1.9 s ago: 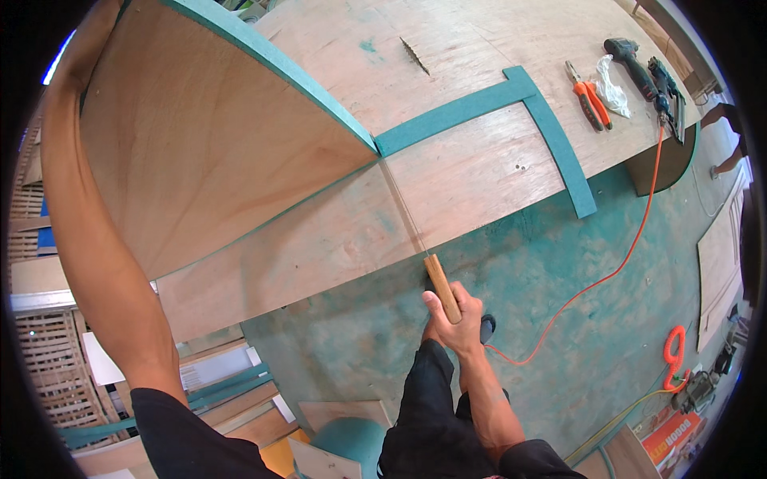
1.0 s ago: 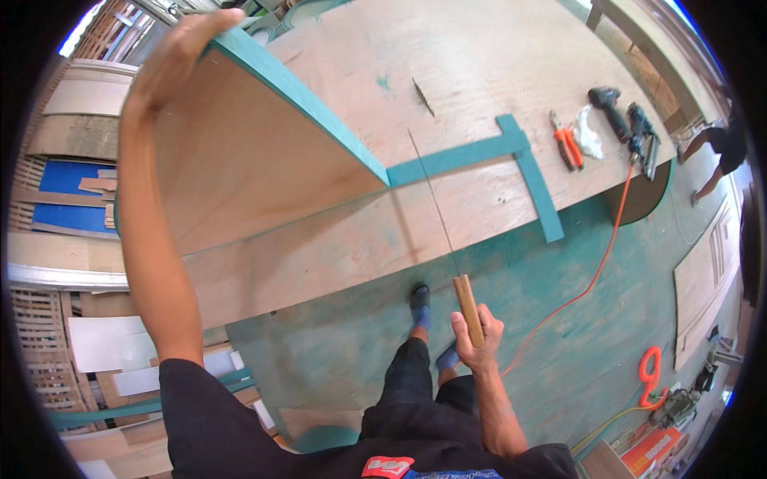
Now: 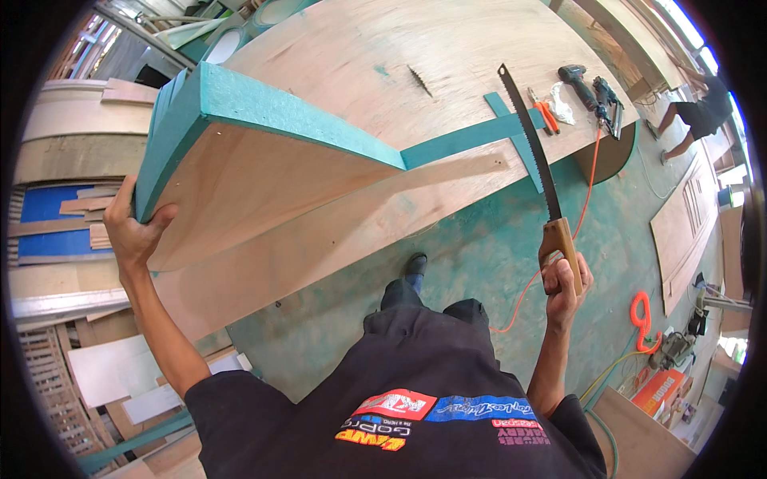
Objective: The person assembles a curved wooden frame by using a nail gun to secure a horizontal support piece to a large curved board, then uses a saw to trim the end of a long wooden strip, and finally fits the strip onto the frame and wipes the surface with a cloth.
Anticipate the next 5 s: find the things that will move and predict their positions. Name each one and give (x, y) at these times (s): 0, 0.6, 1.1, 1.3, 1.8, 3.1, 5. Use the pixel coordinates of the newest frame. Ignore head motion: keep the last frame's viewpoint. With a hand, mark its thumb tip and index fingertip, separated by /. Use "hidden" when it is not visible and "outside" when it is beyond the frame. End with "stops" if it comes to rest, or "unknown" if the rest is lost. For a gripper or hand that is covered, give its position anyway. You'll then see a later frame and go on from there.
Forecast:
arched plywood panel with teal rim: (252, 174) (250, 268) (286, 289) (315, 282) (302, 270) (302, 256) (303, 260)
hand saw with wooden handle: (550, 201) (527, 229) (427, 276) (415, 279) (427, 294) (405, 254) (422, 302)
teal wooden strip offcut: (472, 137) (444, 199) (449, 208) (457, 216) stops
left hand: (179, 208)/(144, 186) (187, 299)/(146, 279) (284, 217)/(232, 166) (322, 212)/(257, 142) (315, 202)/(247, 144) (305, 188)/(230, 126) (303, 183)/(236, 137)
right hand: (564, 261)/(557, 269) (543, 281)/(540, 287) (433, 311)/(439, 309) (422, 312)/(429, 312) (433, 319)/(440, 321) (413, 290)/(417, 290) (428, 333)/(429, 322)

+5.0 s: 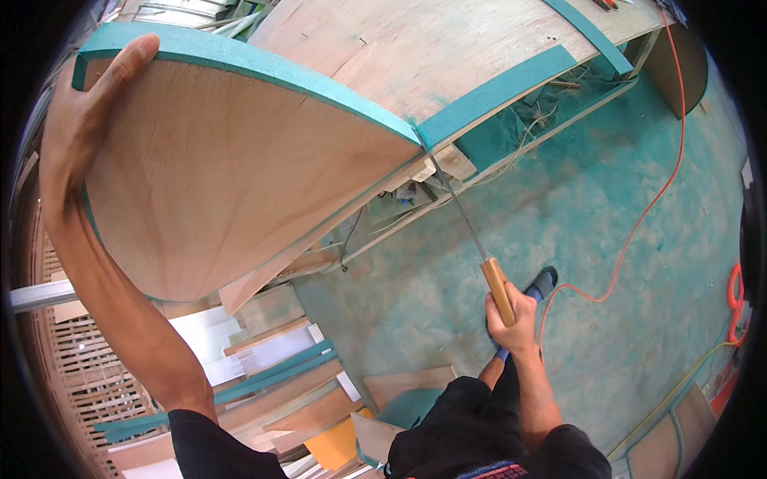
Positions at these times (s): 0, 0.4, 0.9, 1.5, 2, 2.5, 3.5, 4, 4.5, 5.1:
arched plywood panel with teal rim: (234, 162) (234, 165) (232, 167) (237, 164) (223, 180) (223, 165) (224, 168) (224, 170) hidden hidden
hand saw with wooden handle: (479, 245) (476, 249) (467, 227) (445, 168) (438, 166) (454, 194) (482, 228) (469, 233) (449, 181) (465, 211)
left hand: (151, 47)/(130, 51) (146, 58)/(120, 65) (148, 59)/(119, 61) (145, 58)/(120, 59) (133, 84)/(108, 76) (146, 65)/(124, 67) unknown
right hand: (488, 293)/(489, 276) (481, 288)/(482, 268) (477, 275)/(480, 261) (461, 227)/(461, 216) (453, 223)/(456, 215) (467, 242)/(475, 247) (494, 273)/(504, 274) (473, 275)/(479, 271) (449, 233)/(462, 238) (475, 252)/(481, 251)

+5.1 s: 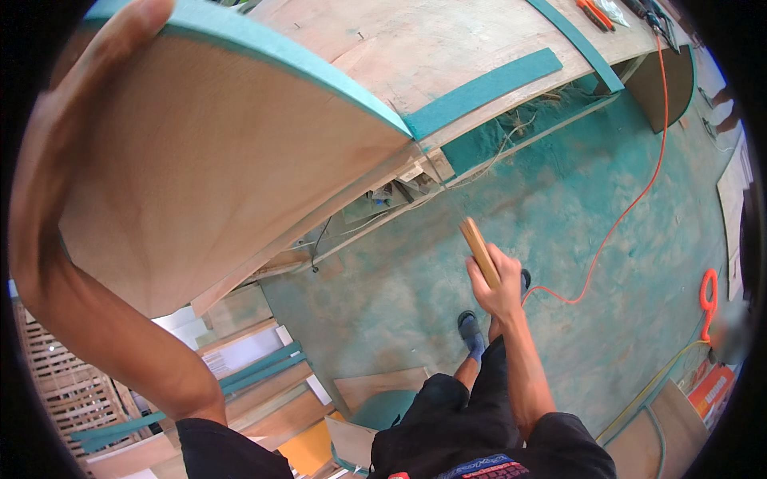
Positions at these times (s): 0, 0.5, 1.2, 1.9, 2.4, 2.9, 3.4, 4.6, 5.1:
arched plywood panel with teal rim: hidden hidden (218, 183) (210, 175) (207, 176) (218, 172) (233, 175) (221, 182) (221, 182)
hand saw with wooden handle: (460, 211) (442, 168) (466, 226) (443, 181) (467, 225) (469, 227) (450, 179) (479, 232) (463, 210)
right hand: (469, 251)/(474, 251) (455, 231)/(460, 228) (472, 264)/(473, 256) (462, 236)/(467, 237) (474, 263)/(477, 257) (476, 266)/(479, 261) (466, 237)/(468, 230) (486, 272)/(488, 266) (470, 256)/(470, 234)

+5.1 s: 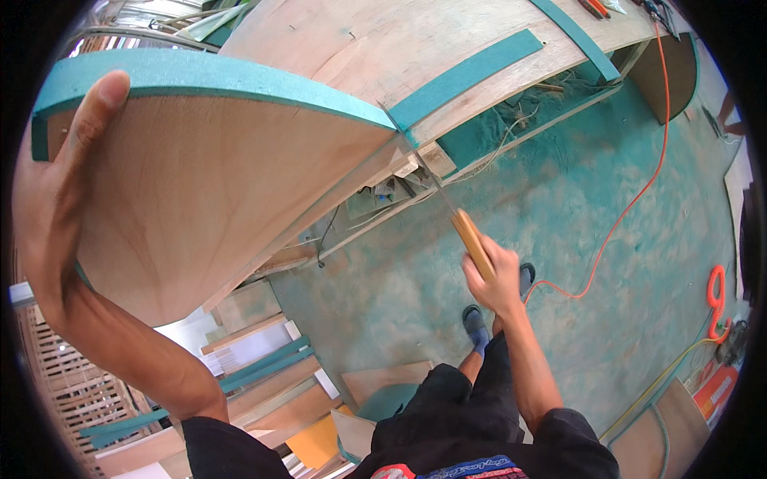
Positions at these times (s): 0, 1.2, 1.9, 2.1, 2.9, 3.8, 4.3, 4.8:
arched plywood panel with teal rim: (212, 186) (198, 179) (212, 169) (204, 168) (132, 80) (146, 35) (141, 38) (101, 133)
hand saw with wooden handle: (451, 204) (457, 222) (434, 163) (479, 189) (594, 20) outside stops
teal wooden strip offcut: (464, 75) (464, 75) (464, 75) (464, 75) (464, 75) (467, 76) outside outside
left hand: (115, 84)/(90, 95) (141, 81)/(101, 78) (142, 69)/(107, 73) (145, 63)/(117, 70) (108, 22)/(116, 66) (94, 60)/(98, 73) (86, 72)/(102, 61) unknown
right hand: (463, 250)/(463, 228) (470, 258)/(470, 244) (453, 215)/(460, 215) (493, 250)/(503, 257) (606, 113)/(608, 113) (487, 98)/(478, 64) outside (459, 66)/(441, 50)

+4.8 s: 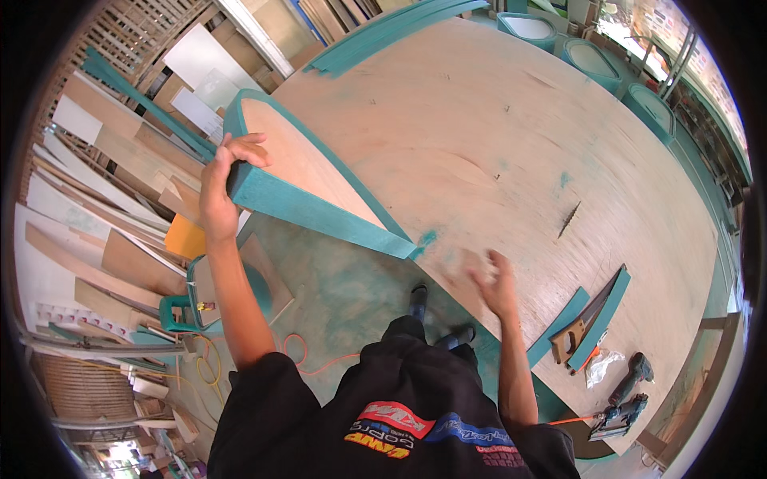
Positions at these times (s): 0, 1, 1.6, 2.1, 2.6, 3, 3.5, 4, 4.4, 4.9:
arched plywood panel with teal rim: (306, 174) (291, 222) (321, 223) (346, 236) (365, 229) (389, 196) (424, 167) (433, 157) (430, 150) (434, 171)
left hand: (211, 153)/(257, 165) (234, 273)/(249, 286) (265, 274)/(277, 290) (268, 250)/(281, 259) (291, 224)/(289, 223) (318, 182)/(316, 182) (352, 156)/(346, 160) (358, 148)/(352, 151) (354, 145)/(346, 147) (337, 168)/(330, 171)
right hand: (471, 272)/(489, 254) (345, 256)/(362, 243) (364, 246)/(379, 259) (376, 309)/(381, 321) (367, 326)/(379, 332) (398, 298)/(408, 306) (436, 260)/(445, 271) (448, 248)/(455, 258) (448, 239)/(457, 248) (363, 335)/(367, 342)

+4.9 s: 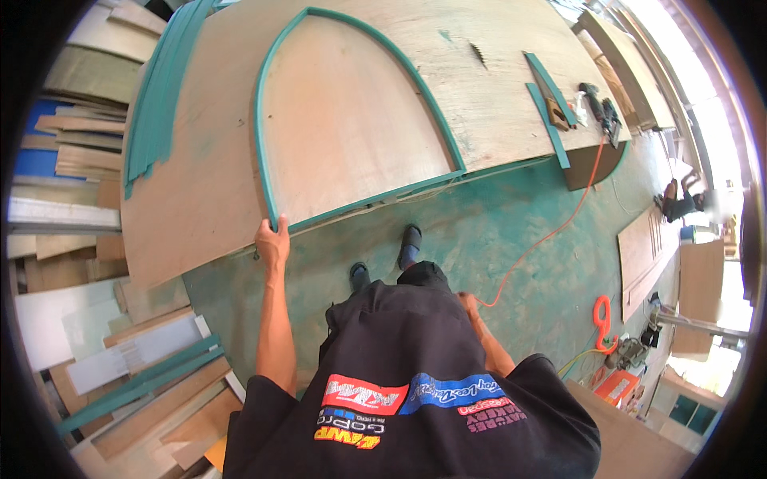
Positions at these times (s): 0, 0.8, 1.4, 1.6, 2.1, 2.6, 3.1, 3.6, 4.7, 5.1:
arched plywood panel with teal rim: (350, 123) (329, 131) (342, 119) stops
flat teal wooden strip: (549, 125) (549, 127) (488, 114) (487, 106) (491, 119) (539, 189) (477, 291) (411, 342) (211, 194) (221, 215)
crumpled white cloth: (579, 109) (579, 109) (579, 109) (579, 109) (579, 109) (569, 78) (527, 167) (453, 215) (356, 296) (390, 285)
left hand: (279, 215)/(272, 229) (257, 234)/(260, 240) (458, 79)/(448, 81) (457, 64)/(462, 69) (454, 95)/(444, 79) (525, 192)/(484, 177) (420, 338)/(415, 309) (363, 390)/(357, 368) (216, 194)/(205, 200) (232, 181)/(217, 182)
right hand: (449, 291)/(453, 291) (548, 168)/(560, 164) (512, 182)/(501, 162) (526, 158)/(517, 146) (553, 103)/(560, 109) (559, 66)/(555, 69) (508, 147)/(498, 148) (428, 190)/(428, 210) (344, 317)/(361, 293) (383, 290)/(392, 271)

